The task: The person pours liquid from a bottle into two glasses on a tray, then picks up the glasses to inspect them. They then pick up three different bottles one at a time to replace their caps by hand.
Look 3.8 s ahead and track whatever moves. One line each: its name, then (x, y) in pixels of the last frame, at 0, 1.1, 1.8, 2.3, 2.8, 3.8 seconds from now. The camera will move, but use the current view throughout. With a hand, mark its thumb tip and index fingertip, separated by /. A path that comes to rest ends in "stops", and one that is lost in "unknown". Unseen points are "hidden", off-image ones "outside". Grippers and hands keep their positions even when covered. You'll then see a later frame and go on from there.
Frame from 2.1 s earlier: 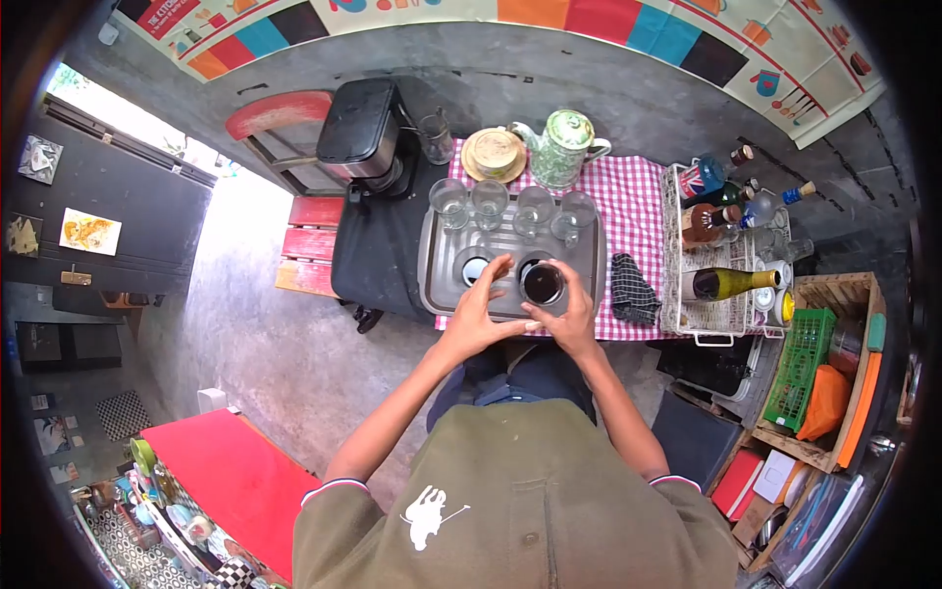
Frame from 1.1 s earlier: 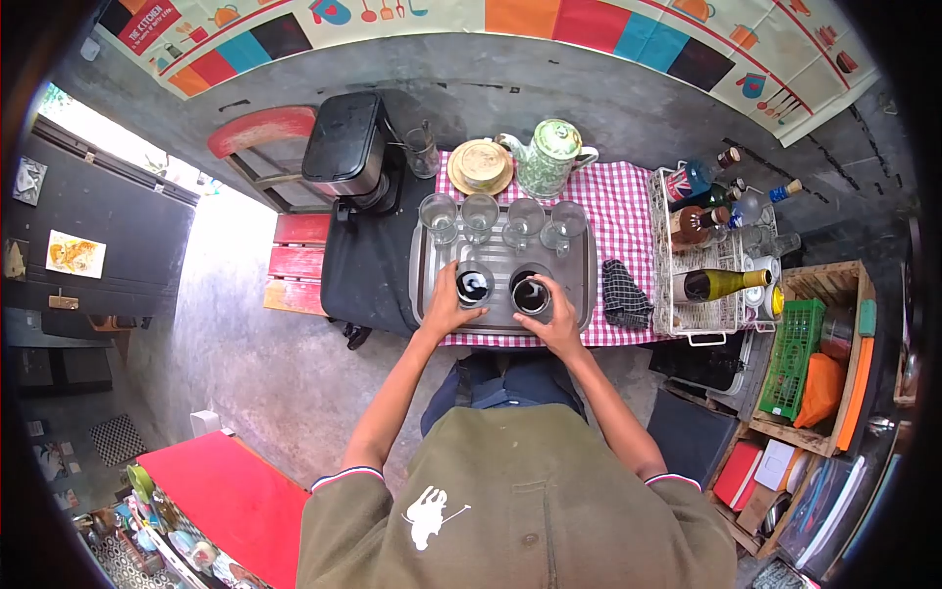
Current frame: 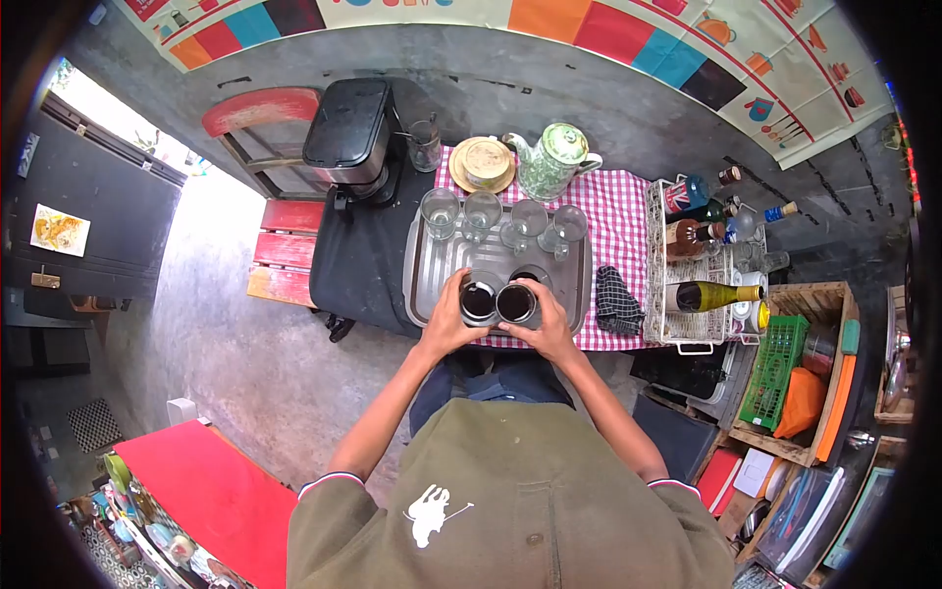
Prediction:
right hand: (501, 327)/(520, 280) (490, 326)/(498, 282) stops

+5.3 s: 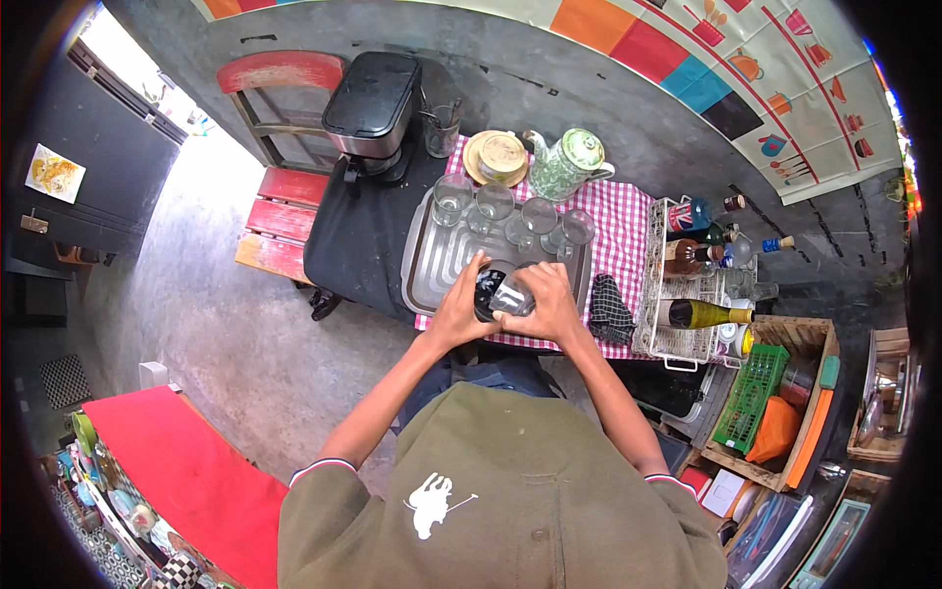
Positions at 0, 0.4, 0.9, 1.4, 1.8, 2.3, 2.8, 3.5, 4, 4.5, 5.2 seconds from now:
right hand: (500, 319)/(517, 282) (501, 316)/(517, 280) (499, 316)/(515, 274) (501, 315)/(514, 276) (502, 315)/(511, 274) (505, 317)/(503, 271) (506, 320)/(503, 278) stops

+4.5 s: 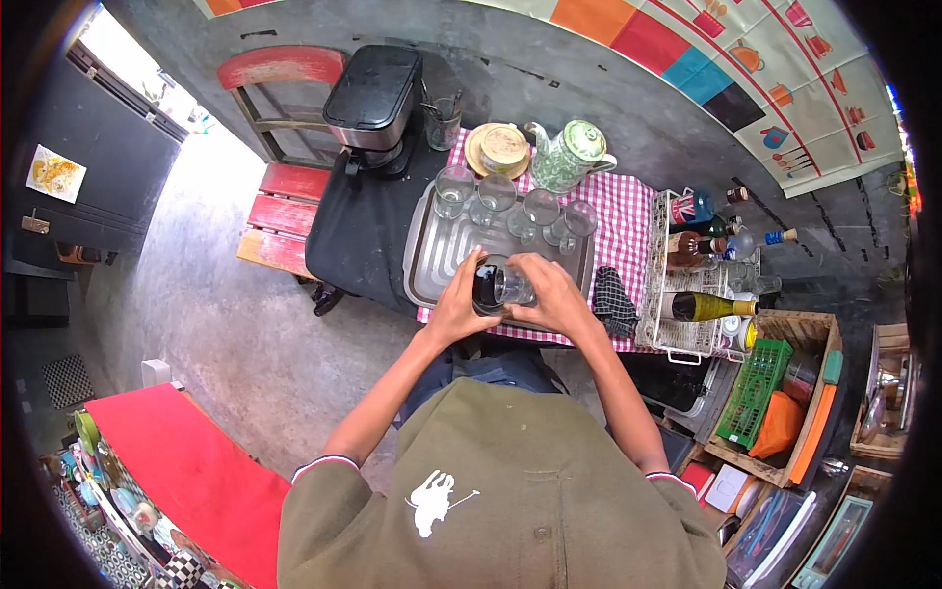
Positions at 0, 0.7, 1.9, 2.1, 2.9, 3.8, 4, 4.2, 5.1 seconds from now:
small clear drinking glass: (514, 286) (514, 288) (518, 285) (527, 289) (544, 293) (548, 300) (547, 308) (549, 313) (577, 309)
left hand: (500, 314)/(477, 245) (500, 318)/(478, 247) (492, 309)/(470, 244) (491, 305)/(469, 243) (490, 296)/(477, 241) (486, 293)/(478, 236) (487, 300)/(480, 239) (491, 293)/(483, 249) (588, 320)/(583, 289)
right hand: (512, 308)/(510, 262) (515, 314)/(509, 269) (506, 307)/(522, 262) (515, 308)/(533, 265) (532, 305)/(555, 271) (537, 313)/(560, 280) (535, 319)/(558, 287) (538, 325)/(560, 293) (582, 322)/(590, 290)

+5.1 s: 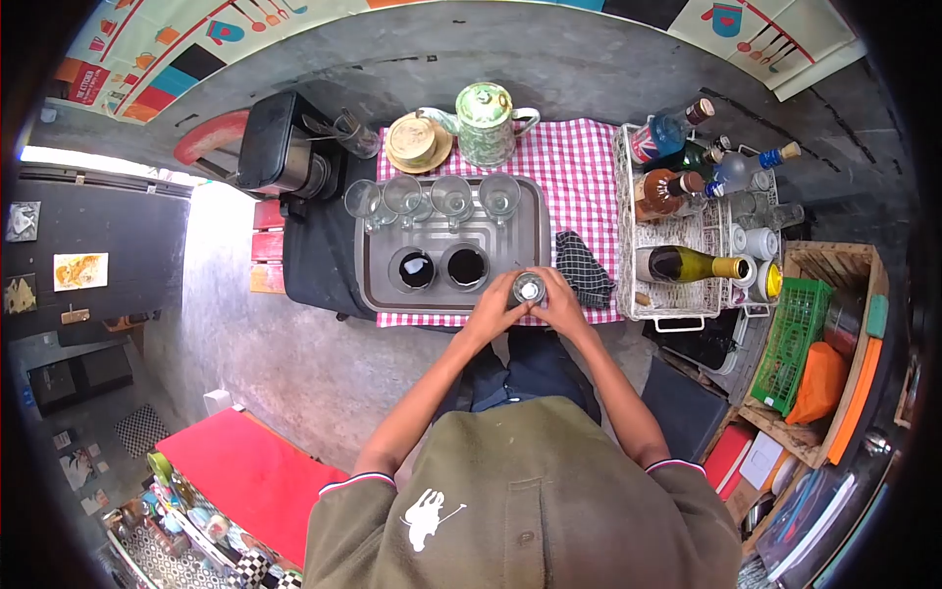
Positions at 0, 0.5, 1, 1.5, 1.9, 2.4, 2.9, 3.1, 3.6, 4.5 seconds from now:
bottle cork: (643, 299) (643, 299) (643, 299) (643, 299) (643, 299) (643, 299) (650, 302) (653, 303) (659, 306) (747, 281)
left hand: (530, 304)/(521, 269) (530, 289)/(509, 260) (529, 291)/(505, 260) (529, 297)/(505, 269) (519, 327)/(512, 311) (602, 350)/(606, 332) (641, 316)/(641, 299) (644, 316)/(642, 297) (654, 325)/(665, 303) (725, 287)/(726, 245)
right hand: (529, 305)/(531, 269) (527, 288)/(524, 257) (521, 288)/(523, 254) (530, 293)/(533, 252) (570, 313)/(576, 296) (645, 341)/(654, 334) (640, 303)/(647, 294) (635, 298)/(637, 290) (664, 315)/(671, 304) (757, 291)/(760, 276)

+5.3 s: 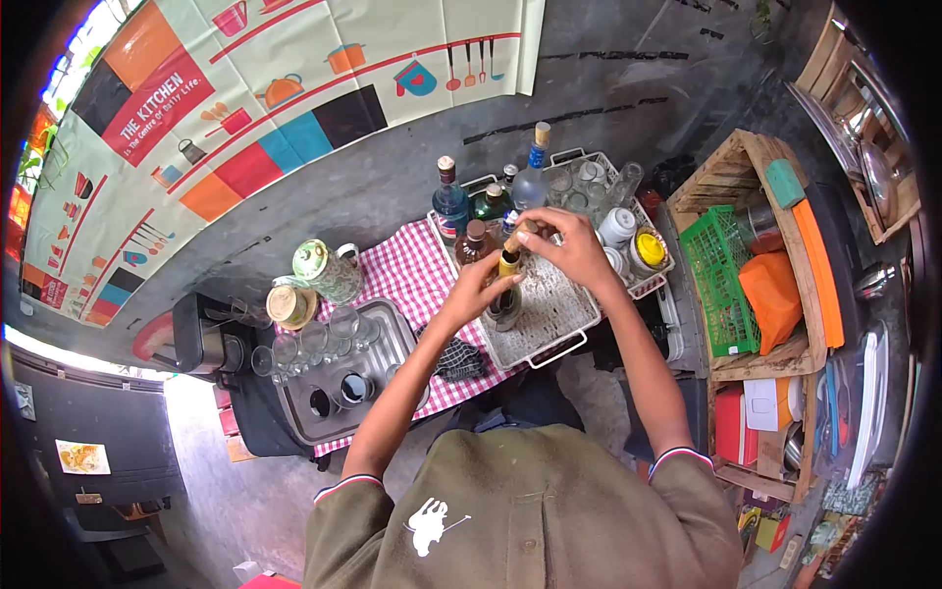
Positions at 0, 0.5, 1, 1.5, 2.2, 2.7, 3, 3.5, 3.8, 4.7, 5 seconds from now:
bottle cork: (514, 241) (514, 249) hidden hidden (507, 268) hidden hidden hidden (512, 271) stops
left hand: (518, 279)/(514, 259) (521, 286)/(516, 263) (524, 295)/(519, 273) (525, 295)/(517, 276) (521, 292)/(516, 272) (523, 290)/(515, 274) (521, 291)/(514, 275) (522, 301)/(516, 281) (520, 303)/(513, 279) (502, 329)/(489, 282) (502, 324)/(486, 280)
right hand: (522, 240)/(521, 224) (518, 257)/(516, 238) (526, 268)/(523, 254) (525, 274)/(526, 261) (520, 283)/(518, 260) (518, 277)/(525, 260) (513, 276)/(522, 261) (508, 279)/(519, 261) (504, 281)/(512, 260) (489, 308)/(498, 280) (490, 303)/(497, 277)

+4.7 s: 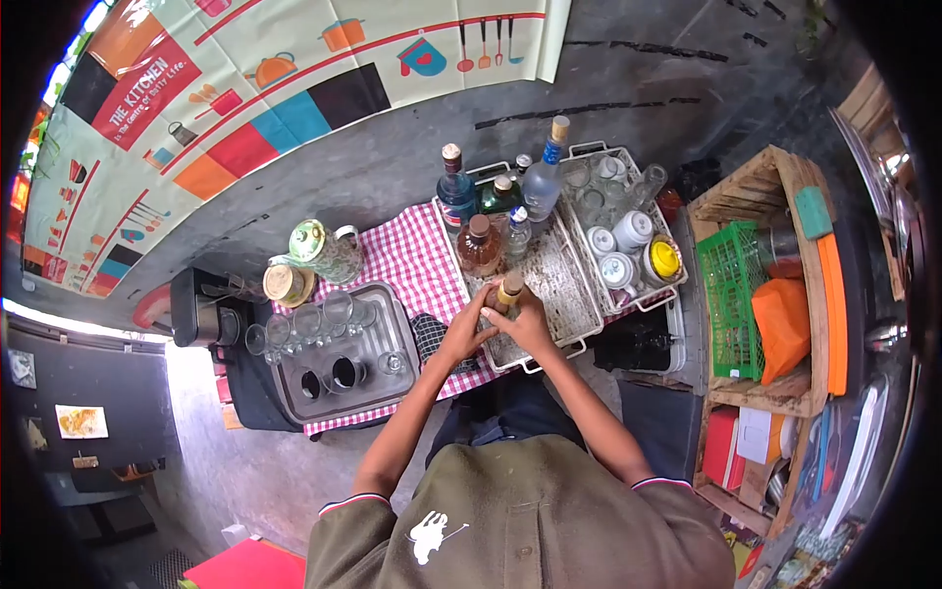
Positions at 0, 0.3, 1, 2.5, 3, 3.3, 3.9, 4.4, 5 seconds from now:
green wine bottle with yellow neck: (505, 306) (504, 301) (556, 248) (559, 210) (559, 202) stops
bottle cork: (512, 284) (516, 280) (588, 213) (572, 168) stops
blue gin bottle with Union Jack label: (456, 191) (456, 191) (456, 191) (456, 191) (456, 191) (456, 191) (455, 187) (458, 188) (433, 162)
left hand: (499, 331)/(490, 280) (500, 325)/(486, 278) (551, 281)/(529, 243) (555, 276)/(531, 250) (492, 273)/(488, 266) (455, 233)/(449, 220) (459, 200)/(444, 164) (459, 198)/(444, 164) (443, 175)/(415, 134)
right hand: (485, 311)/(498, 282) (487, 306)/(498, 279) (545, 248)/(553, 229) (541, 226)/(563, 196) (549, 258)/(555, 237) (486, 215)/(491, 193) (444, 183)/(453, 164) (443, 182)/(454, 169) (411, 151)/(422, 125)

